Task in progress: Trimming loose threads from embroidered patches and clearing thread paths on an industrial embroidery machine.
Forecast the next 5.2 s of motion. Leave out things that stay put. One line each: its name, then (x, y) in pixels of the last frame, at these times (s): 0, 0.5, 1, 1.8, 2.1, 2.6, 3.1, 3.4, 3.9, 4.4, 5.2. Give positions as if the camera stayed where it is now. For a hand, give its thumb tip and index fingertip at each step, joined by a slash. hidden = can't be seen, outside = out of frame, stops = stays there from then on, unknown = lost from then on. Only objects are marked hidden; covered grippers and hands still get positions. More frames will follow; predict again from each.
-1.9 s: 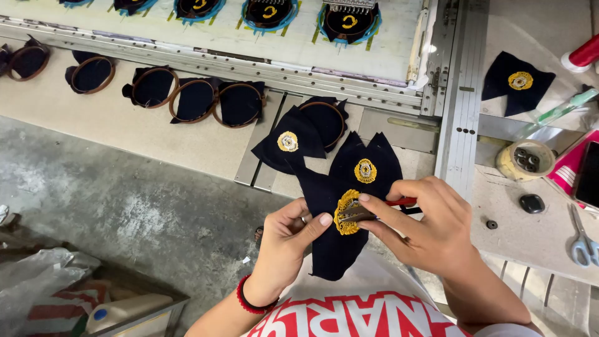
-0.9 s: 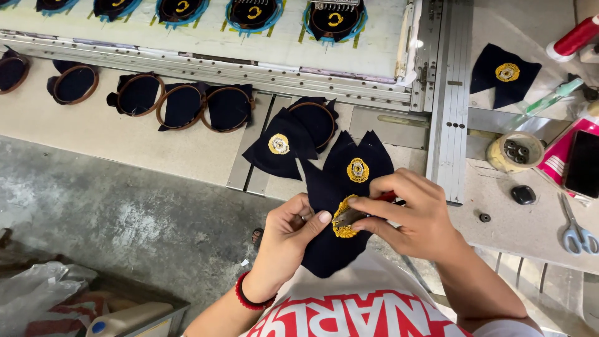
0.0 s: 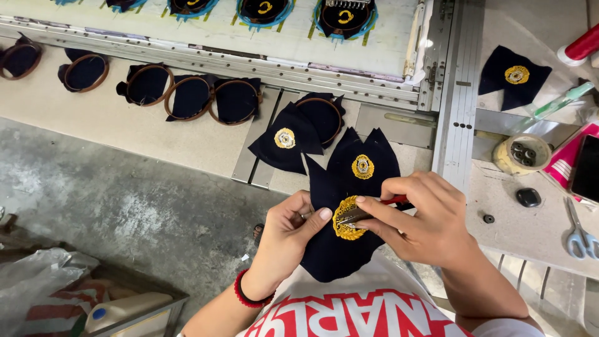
navy fabric patch with gold embroidered crest: (341, 225) (340, 230) (342, 228) (347, 225) (347, 227) (341, 210) (341, 214) (340, 217) (339, 214) (340, 212) (340, 202)
left hand: (328, 210)/(319, 223) (327, 214)/(316, 226) (330, 213)/(324, 218) (338, 207)/(333, 211) (338, 209)/(334, 213) (327, 214)/(326, 207) (327, 221)/(328, 210) (327, 225)/(329, 213) (330, 224)/(326, 206) (327, 222)/(325, 212) (329, 217)/(329, 198)
right hand: (362, 218)/(361, 201) (352, 226)/(349, 197) (356, 222)/(351, 201) (357, 215)/(357, 199) (359, 218)/(356, 205) (364, 212)/(369, 191) (360, 217)/(364, 197) (355, 224)/(356, 202) (362, 216)/(369, 198) (360, 217)/(367, 201) (359, 214)/(359, 199)

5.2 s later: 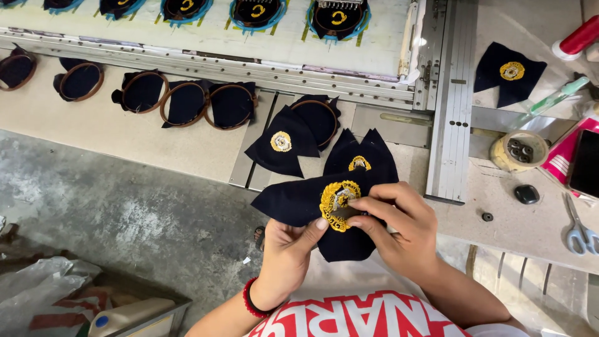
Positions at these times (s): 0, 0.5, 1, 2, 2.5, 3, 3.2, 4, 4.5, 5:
navy fabric patch with gold embroidered crest: (335, 206) (334, 202) (339, 202) (339, 205) (344, 213) (344, 222) (344, 222) (348, 214) (352, 207) (353, 202)
red-handled thread snips: (358, 213) (362, 212) (371, 205) (378, 208) (380, 208) (379, 221) (375, 223) (375, 216) (376, 209) (379, 203)
left hand: (324, 221)/(325, 202) (326, 219)/(325, 195) (328, 219)/(321, 208) (331, 221)/(327, 209) (337, 226)/(329, 217) (334, 232)/(319, 230) (331, 234)/(321, 232) (334, 226)/(327, 211) (336, 219)/(329, 210) (338, 217)/(333, 221)
right hand: (354, 218)/(354, 202) (353, 217)/(358, 204) (360, 215)/(367, 190) (363, 212)/(370, 196) (370, 219)/(378, 194) (364, 231)/(373, 208) (362, 235)/(366, 212) (368, 227)/(370, 207) (369, 220)/(370, 202) (370, 216)/(372, 199)

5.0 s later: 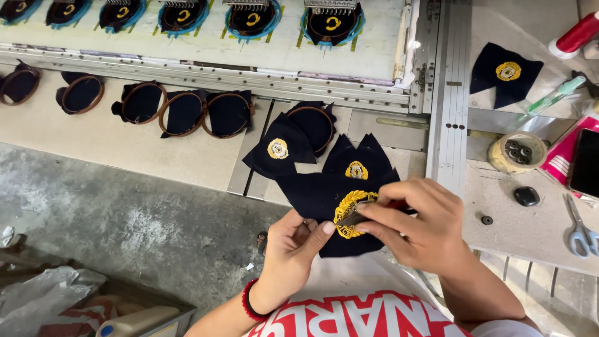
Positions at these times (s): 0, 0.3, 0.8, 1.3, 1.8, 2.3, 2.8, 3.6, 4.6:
navy fabric patch with gold embroidered crest: (344, 211) (342, 208) (344, 205) (341, 204) (343, 204) (336, 200) (330, 195) (330, 187) (318, 165)
red-handled thread snips: (367, 213) (374, 203) (372, 205) (371, 206) (372, 209) (368, 209) (378, 195) (391, 183) (406, 228)
left hand: (330, 226)/(324, 231) (328, 223)/(330, 218) (330, 221)/(330, 218) (329, 221)/(329, 213) (332, 223)/(329, 214) (318, 211)/(318, 188) (311, 211)/(310, 183) (308, 201)/(308, 178) (283, 177)/(303, 154)
right hand: (358, 226)/(361, 209) (364, 211)/(370, 190) (361, 212)/(366, 194) (357, 210)/(363, 195) (358, 212)/(364, 199) (355, 216)/(360, 201) (366, 200)/(377, 183) (381, 188)/(394, 165) (370, 218)/(358, 182)

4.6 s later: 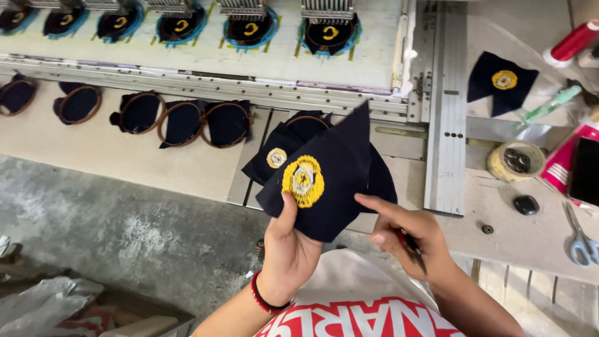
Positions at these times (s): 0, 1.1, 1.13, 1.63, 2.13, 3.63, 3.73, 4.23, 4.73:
navy fabric patch with gold embroidered crest: (320, 180) (361, 207) (361, 207) (381, 258) (385, 285) (387, 273) (388, 272) (391, 264) (392, 263)
red-handled thread snips: (410, 245) (494, 219) (483, 220) (473, 188) (406, 225) (419, 228) (421, 229) (431, 211) (411, 212)
left hand: (285, 193)/(304, 168) (327, 200)/(354, 200) (328, 200)/(355, 201) (345, 233)/(372, 237) (355, 258)/(378, 257) (369, 255)/(386, 260) (371, 255)/(384, 263) (370, 246)/(386, 249) (373, 244)/(391, 239)
right hand: (373, 234)/(360, 198) (447, 190)/(426, 148) (438, 193)/(415, 156) (475, 212)/(427, 159) (410, 224)/(382, 222) (411, 236)/(397, 233) (412, 237)/(396, 235) (426, 224)/(407, 214) (407, 224)/(387, 213)

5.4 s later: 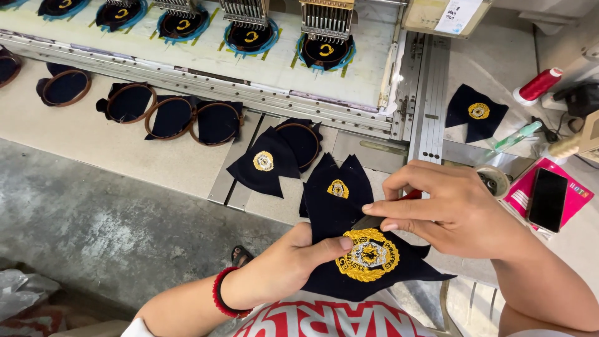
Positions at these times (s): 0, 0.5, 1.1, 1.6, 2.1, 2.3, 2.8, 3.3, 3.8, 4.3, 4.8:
navy fabric patch with gold embroidered crest: (365, 256) (364, 256) (356, 240) (349, 242) (337, 238) (332, 235) (326, 222) (336, 191) (332, 149) (333, 179) (335, 180)
red-handled thread snips: (386, 213) (387, 214) (414, 209) (391, 216) (385, 219) (376, 226) (365, 223) (372, 199) (376, 192) (370, 187) (365, 171)
left hand: (351, 242)/(367, 246) (352, 243)/(332, 262) (334, 214)/(356, 219) (329, 215)/(350, 223) (324, 217)/(346, 207) (320, 217)/(341, 207) (314, 213)/(340, 197) (325, 190)/(348, 179) (324, 171)/(326, 166) (317, 191)/(318, 199) (301, 166)/(305, 169)
right hand: (382, 218)/(365, 210) (382, 215)/(371, 212) (413, 212)/(395, 198) (393, 216)/(377, 208) (385, 217)/(369, 210) (374, 224)/(362, 217) (366, 219)/(348, 213) (374, 194)/(357, 190) (369, 175)/(368, 186) (353, 191)/(363, 188) (360, 169)/(365, 166)

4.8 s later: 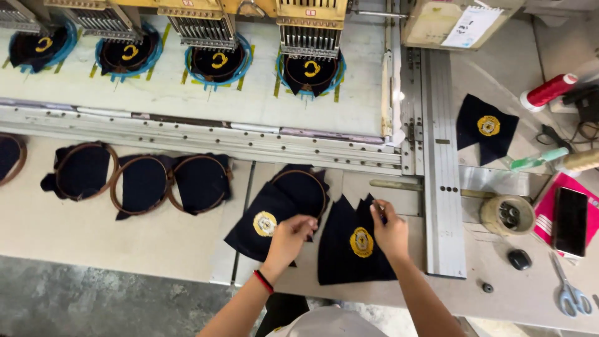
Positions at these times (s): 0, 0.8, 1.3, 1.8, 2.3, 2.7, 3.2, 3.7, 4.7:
navy fabric patch with gold embroidered crest: (358, 243) (348, 211) (329, 183) stops
red-handled thread snips: (380, 211) (384, 228) (337, 99) (320, 77) (327, 78) (333, 77) stops
left hand: (312, 222)/(316, 223) (310, 80)/(312, 70) (312, 85)/(314, 75) (298, 80)/(305, 76) (298, 82)/(308, 73) (306, 82)/(317, 75) (298, 73)/(305, 80) stops
right hand: (375, 209)/(378, 203) (377, 214)/(378, 212) (334, 98)/(339, 86) (316, 80)/(319, 70) (323, 80)/(325, 68) (338, 80)/(338, 73) (326, 80)/(331, 73) stops

